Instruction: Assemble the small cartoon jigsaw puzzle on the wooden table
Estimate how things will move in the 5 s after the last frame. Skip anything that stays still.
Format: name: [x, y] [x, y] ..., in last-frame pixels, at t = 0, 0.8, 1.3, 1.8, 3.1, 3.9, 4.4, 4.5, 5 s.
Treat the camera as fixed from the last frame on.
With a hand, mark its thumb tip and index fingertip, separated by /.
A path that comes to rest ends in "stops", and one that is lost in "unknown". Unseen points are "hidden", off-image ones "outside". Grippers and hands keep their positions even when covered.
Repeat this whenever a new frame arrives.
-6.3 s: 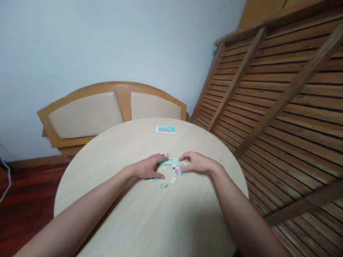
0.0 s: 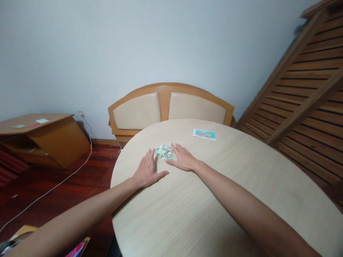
pile of small colorful jigsaw pieces: [165, 152] [170, 148] [168, 146] [160, 145] [164, 146] [168, 145] [184, 152] [193, 157] [209, 180]
left hand: [167, 173]/[156, 150] [174, 152]/[171, 140] [174, 148]/[172, 141] [179, 143]/[179, 141] [200, 166]/[200, 156] [176, 144]/[169, 139] [190, 155]/[189, 149] [198, 161]/[197, 154] [211, 172]/[215, 163]
right hand: [166, 160]/[171, 144] [171, 161]/[173, 143] [203, 164]/[204, 153] [203, 162]/[205, 153] [203, 168]/[206, 155] [203, 168]/[207, 156] [204, 166]/[206, 156] [209, 161]/[206, 156] [214, 159]/[205, 159]

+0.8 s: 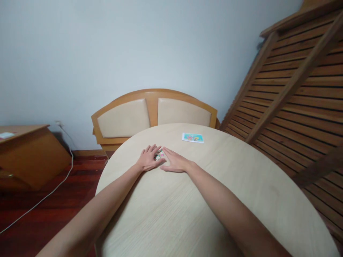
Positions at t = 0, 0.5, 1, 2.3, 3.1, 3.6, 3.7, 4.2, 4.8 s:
pile of small colorful jigsaw pieces: [159, 155] [157, 153] [149, 153] [153, 153] [158, 151] [174, 157] [183, 162] [199, 184] [194, 183]
left hand: [164, 159]/[160, 146] [164, 154]/[161, 147] [168, 149]/[168, 147] [190, 170]/[190, 160] [165, 149]/[159, 145] [180, 160]/[179, 153] [187, 166]/[187, 158] [200, 176]/[204, 166] [188, 182]/[189, 176]
right hand: [161, 168]/[162, 149] [193, 168]/[193, 157] [193, 166]/[194, 156] [193, 172]/[195, 159] [193, 172]/[196, 159] [194, 169]/[195, 159] [198, 164]/[195, 159] [202, 162]/[194, 162] [197, 174]/[194, 171]

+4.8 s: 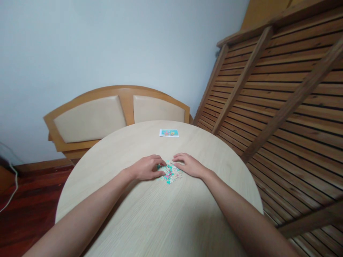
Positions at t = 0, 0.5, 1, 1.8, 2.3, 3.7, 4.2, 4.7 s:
left hand: [165, 173]/[167, 167] [161, 169]/[164, 168] [166, 163]/[169, 161] [168, 164]/[169, 160] [167, 159]/[167, 158] [161, 161]/[163, 162] [160, 162]/[161, 161] [160, 171]/[159, 169]
right hand: [174, 164]/[171, 162] [174, 164]/[173, 164] [178, 158]/[175, 159] [171, 162]/[171, 163] [176, 157]/[176, 157] [178, 162]/[177, 164] [175, 165]/[176, 165] [180, 161]/[181, 162]

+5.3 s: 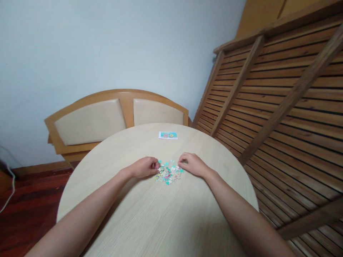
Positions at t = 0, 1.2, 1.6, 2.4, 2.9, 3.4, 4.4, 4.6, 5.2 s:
left hand: [159, 172]/[157, 172] [151, 164]/[150, 166] [152, 166]/[152, 167] [162, 170]/[162, 168] [174, 174]/[173, 172] [173, 174]/[174, 172] [167, 163]/[169, 163] [167, 163]/[168, 163] [169, 166]/[170, 166]
right hand: [179, 164]/[179, 165] [181, 163]/[181, 163] [186, 164]/[185, 165] [179, 170]/[176, 169] [179, 173]/[177, 170] [186, 170]/[185, 169] [181, 174]/[178, 172] [183, 173]/[182, 173] [182, 165]/[182, 165]

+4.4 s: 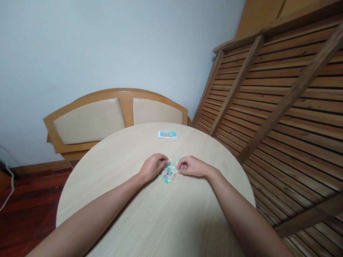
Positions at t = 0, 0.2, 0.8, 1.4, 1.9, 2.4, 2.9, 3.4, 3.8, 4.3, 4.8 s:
left hand: [166, 162]/[168, 162] [166, 162]/[167, 162] [167, 165]/[169, 165] [165, 169]/[166, 166] [164, 168]/[166, 165] [156, 161]/[158, 159] [153, 164]/[157, 165] [159, 163]/[160, 163] [162, 165]/[162, 166] [162, 165]/[161, 166] [159, 159]/[160, 161]
right hand: [180, 172]/[177, 171] [181, 172]/[181, 172] [181, 164]/[181, 164] [178, 165]/[178, 165] [174, 169]/[173, 167] [178, 162]/[178, 162] [178, 164]/[178, 164] [177, 164]/[175, 161] [177, 162]/[176, 162] [177, 159]/[177, 161] [168, 167]/[167, 166]

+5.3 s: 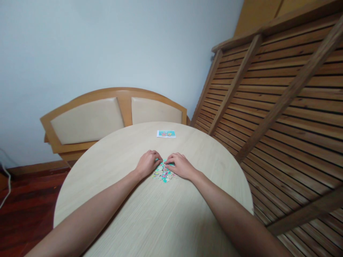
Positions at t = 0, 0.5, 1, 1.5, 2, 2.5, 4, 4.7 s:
left hand: [161, 161]/[162, 162] [163, 168]/[161, 166] [162, 168]/[161, 167] [157, 164]/[158, 166] [152, 162]/[150, 165] [149, 163]/[149, 165] [159, 165]/[160, 169] [162, 173]/[162, 172]
right hand: [165, 166]/[164, 165] [168, 165]/[168, 165] [169, 160]/[170, 161] [168, 163]/[169, 162] [173, 167]/[172, 168] [173, 174]/[171, 170] [189, 166]/[186, 167] [173, 170]/[171, 168]

